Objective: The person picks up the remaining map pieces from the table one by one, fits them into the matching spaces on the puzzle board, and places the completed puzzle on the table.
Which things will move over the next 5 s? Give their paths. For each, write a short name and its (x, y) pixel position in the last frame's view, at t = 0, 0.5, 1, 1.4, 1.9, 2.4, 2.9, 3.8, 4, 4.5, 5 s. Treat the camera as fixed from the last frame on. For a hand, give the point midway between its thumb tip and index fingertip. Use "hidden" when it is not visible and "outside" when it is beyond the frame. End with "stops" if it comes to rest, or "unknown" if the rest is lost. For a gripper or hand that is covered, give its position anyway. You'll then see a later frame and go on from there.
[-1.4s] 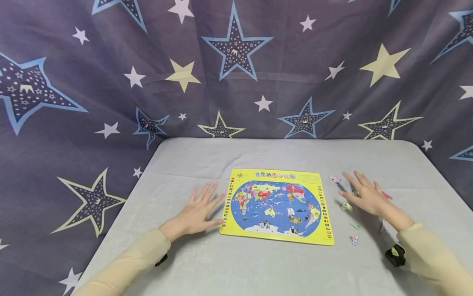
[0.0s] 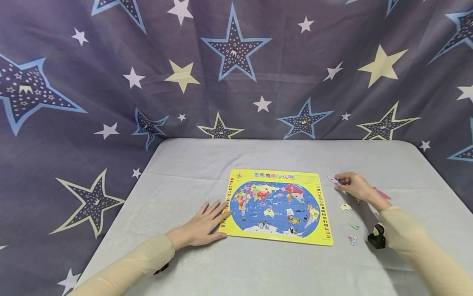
light pink map piece: (334, 180) (333, 179) (333, 179) (332, 179) (332, 178) (326, 178) (315, 182) (304, 190) (302, 190) (299, 193) (298, 194)
right hand: (330, 181) (330, 181) (330, 181) (330, 180) (332, 178) (324, 178) (314, 181) (302, 188) (301, 190) (297, 191) (295, 193)

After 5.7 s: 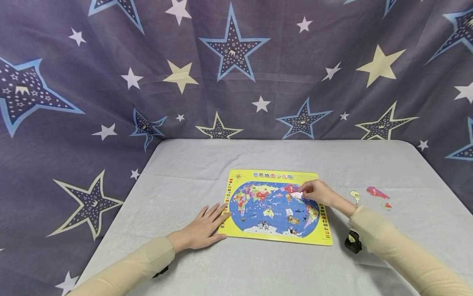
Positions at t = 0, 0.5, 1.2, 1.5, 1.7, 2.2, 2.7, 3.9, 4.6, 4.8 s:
right hand: (295, 193) (294, 195) (297, 193) (300, 192) (304, 191) (317, 188) (336, 186) (361, 187) (365, 188) (365, 189)

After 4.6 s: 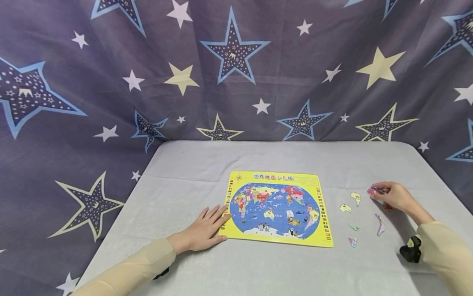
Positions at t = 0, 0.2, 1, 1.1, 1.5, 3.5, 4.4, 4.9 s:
large red-pink map piece: (376, 192) (375, 192) (376, 192) (376, 192) (376, 192) (345, 185) (316, 184) (304, 186)
right hand: (366, 190) (366, 191) (366, 192) (366, 191) (367, 192) (340, 180) (311, 180) (299, 182)

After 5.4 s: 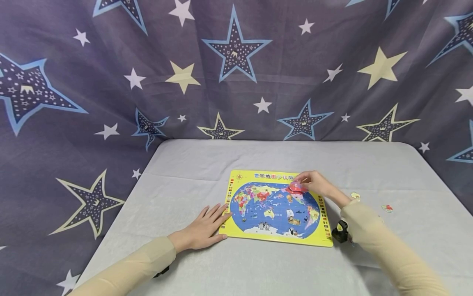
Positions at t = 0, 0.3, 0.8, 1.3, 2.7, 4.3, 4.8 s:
right hand: (293, 183) (290, 184) (289, 184) (288, 185) (290, 188) (336, 200) (344, 216)

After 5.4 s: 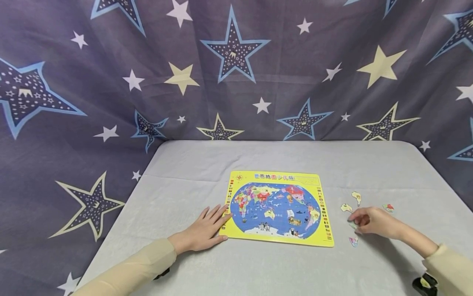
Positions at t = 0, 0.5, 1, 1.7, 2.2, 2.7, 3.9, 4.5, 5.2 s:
small green map piece: (353, 226) (353, 226) (353, 226) (353, 226) (352, 225) (347, 221) (316, 203) (304, 202) (301, 201)
right hand: (345, 226) (345, 226) (345, 226) (345, 227) (345, 225) (340, 220) (310, 202) (300, 200) (296, 199)

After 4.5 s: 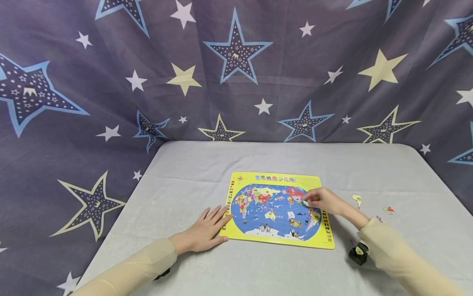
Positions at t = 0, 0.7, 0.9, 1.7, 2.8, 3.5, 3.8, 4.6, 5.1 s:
right hand: (301, 201) (297, 200) (296, 201) (295, 202) (296, 202) (297, 201) (304, 200) (330, 199) (337, 204)

